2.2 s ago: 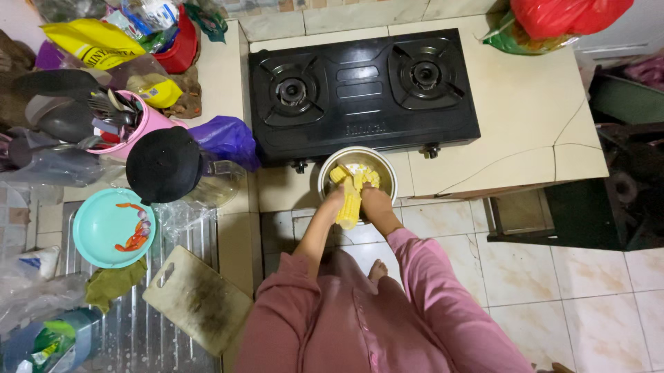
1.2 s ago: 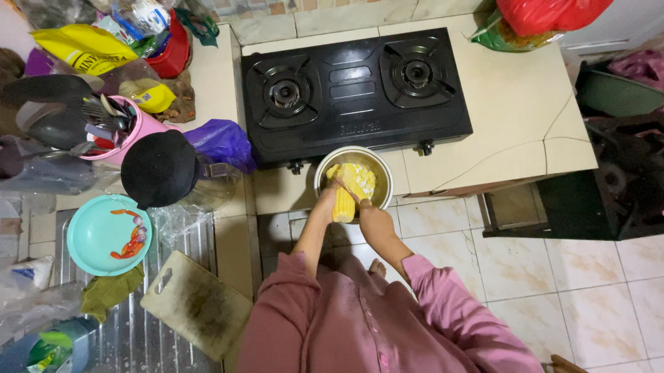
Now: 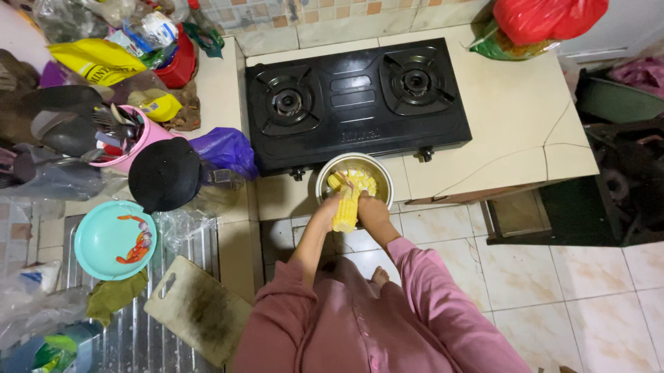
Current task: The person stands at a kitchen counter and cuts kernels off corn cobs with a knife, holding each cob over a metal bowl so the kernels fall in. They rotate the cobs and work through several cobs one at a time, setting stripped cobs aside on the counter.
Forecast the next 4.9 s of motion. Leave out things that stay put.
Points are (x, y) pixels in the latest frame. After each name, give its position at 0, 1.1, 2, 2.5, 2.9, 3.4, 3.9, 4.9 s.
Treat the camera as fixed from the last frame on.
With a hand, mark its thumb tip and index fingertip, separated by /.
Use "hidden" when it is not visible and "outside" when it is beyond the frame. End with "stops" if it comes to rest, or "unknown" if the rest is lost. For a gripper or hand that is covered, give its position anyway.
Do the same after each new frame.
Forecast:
left hand: (341, 189)/(354, 196) (335, 184)/(353, 194) (342, 181)/(355, 187) (343, 180)/(355, 187) (342, 184)/(357, 192) (347, 185)/(360, 195) (335, 194)/(351, 202) (338, 182)/(352, 182)
right hand: (362, 203)/(367, 198) (370, 212)/(371, 212) (362, 201)/(364, 193) (364, 198)/(367, 192) (361, 199)/(365, 194) (364, 198)/(368, 194) (367, 191)/(368, 192) (366, 212)/(367, 202)

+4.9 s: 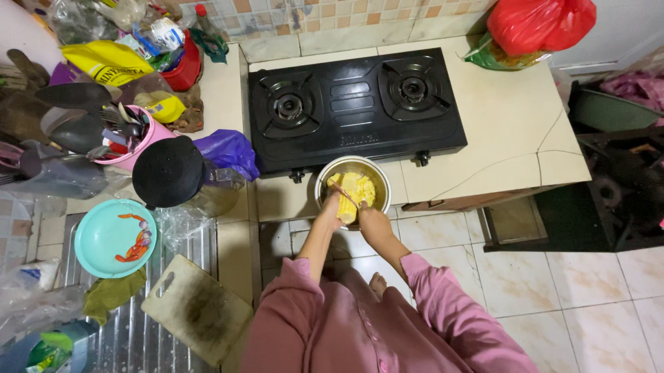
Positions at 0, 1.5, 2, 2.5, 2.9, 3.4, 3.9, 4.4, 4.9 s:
pink kitchen knife: (352, 201) (360, 194) (364, 185) (353, 195) (356, 198) (353, 193) (351, 190) (346, 194) (343, 191)
left hand: (339, 186)/(352, 186) (335, 185)/(345, 186) (332, 181)/(348, 187) (334, 181)/(346, 184) (336, 185)/(337, 181) (339, 185)/(350, 185) (338, 183)/(353, 184) (337, 192)/(351, 193) (334, 188)/(349, 190)
right hand: (366, 215)/(367, 205) (358, 199)/(353, 204) (364, 187)/(365, 186) (371, 212)/(369, 204) (370, 218)/(369, 207) (364, 207)/(365, 200) (361, 201)/(365, 200) (355, 208)/(358, 199) (349, 211)/(354, 201)

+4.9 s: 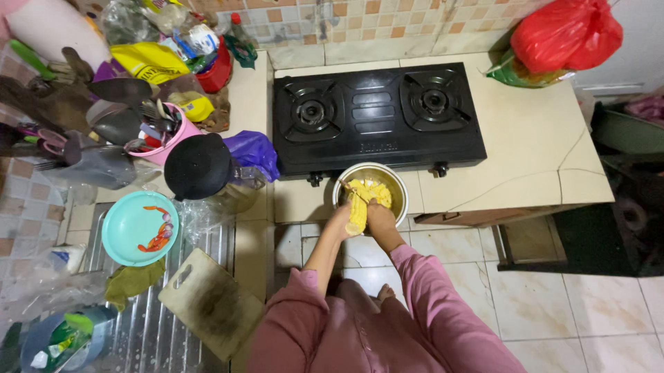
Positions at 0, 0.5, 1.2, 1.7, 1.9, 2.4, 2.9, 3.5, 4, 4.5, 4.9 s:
yellow corn cob: (357, 210) (361, 211) (358, 216) (353, 202) (352, 200) (359, 195) (364, 202) (363, 207) (361, 204) (361, 205) (368, 211)
pink kitchen knife: (361, 198) (363, 194) (363, 190) (376, 182) (372, 182) (371, 200) (381, 212) (372, 212) (370, 204) stops
left hand: (352, 194)/(366, 197) (354, 196)/(368, 204) (349, 202)/(366, 201) (346, 193)/(358, 189) (348, 190)/(360, 187) (347, 185)/(358, 178) (346, 194)/(367, 187) (346, 197)/(362, 194) (345, 194)/(357, 195) (347, 195)/(355, 201) (351, 202)/(362, 196)
right hand: (365, 218)/(371, 209) (369, 209)/(373, 204) (369, 201)/(373, 202) (379, 193)/(376, 200) (376, 194)/(375, 197) (383, 211)/(382, 196) (397, 221)/(392, 207) (385, 220)/(384, 214) (378, 226)/(381, 207) (377, 226)/(380, 207) (381, 214)/(381, 201)

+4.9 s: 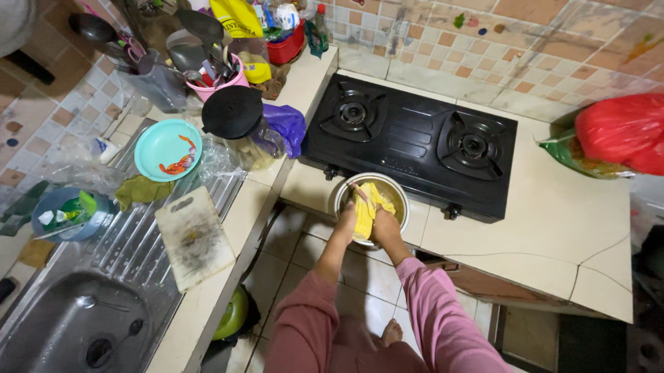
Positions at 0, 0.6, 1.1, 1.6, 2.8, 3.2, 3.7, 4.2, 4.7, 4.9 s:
pink kitchen knife: (368, 203) (380, 213) (367, 213) (367, 220) (368, 212) (370, 210) (369, 213) (370, 210) (365, 223) (368, 221)
left hand: (351, 197)/(364, 197) (349, 193)/(363, 198) (345, 192)/(357, 188) (346, 187)/(360, 184) (355, 188)/(366, 191) (360, 193)/(366, 191) (351, 195)/(361, 200) (350, 192)/(364, 198) stops
right hand: (374, 220)/(380, 210) (371, 222)/(370, 220) (373, 225)/(376, 224) (377, 231)/(377, 227) (377, 226)/(376, 222) (377, 220)/(376, 209) (365, 221)/(365, 228) (370, 222)/(371, 227) (377, 239)/(377, 235) (377, 231)/(376, 228)

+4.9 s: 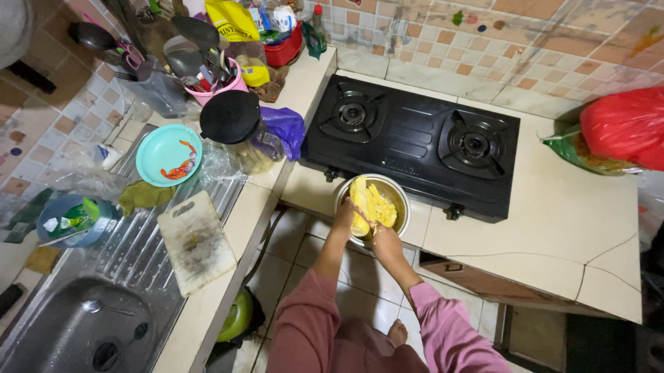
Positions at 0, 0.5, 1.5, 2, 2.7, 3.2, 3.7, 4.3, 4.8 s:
pink kitchen knife: (368, 222) (367, 215) (367, 205) (381, 213) (368, 221) (368, 210) (361, 211) stops
right hand: (377, 231)/(376, 229) (376, 226)/(377, 222) (378, 219)/(378, 216) (377, 224)/(375, 225) (371, 241)/(379, 233) (377, 224)/(377, 216) (373, 225)/(374, 218) (372, 223)/(375, 219) (369, 217)/(374, 218)

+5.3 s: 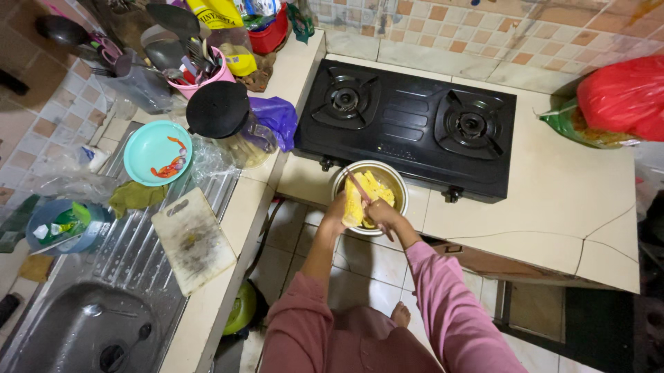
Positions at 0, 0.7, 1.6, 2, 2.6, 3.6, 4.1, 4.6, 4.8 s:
yellow corn cob: (352, 202) (349, 185) (359, 183) (353, 188) (355, 189) (352, 186) (356, 184) (348, 182) (346, 182)
pink kitchen knife: (367, 200) (375, 201) (372, 220) (368, 213) (374, 210) (378, 205) (374, 231) (375, 236) (376, 237)
left hand: (354, 189)/(363, 191) (342, 187)/(350, 180) (348, 184)/(355, 176) (347, 184)/(355, 180) (349, 184)/(360, 182) (343, 183)/(352, 177) (343, 176)/(356, 172) (337, 179)/(350, 176) (337, 178)/(348, 187)
right hand: (365, 208)/(366, 215) (375, 196)/(373, 219) (366, 215)/(371, 198) (363, 211)/(362, 197) (367, 206)/(365, 193) (383, 198)/(378, 204) (368, 223)/(372, 203) (366, 218)/(369, 201) (366, 216)/(368, 204)

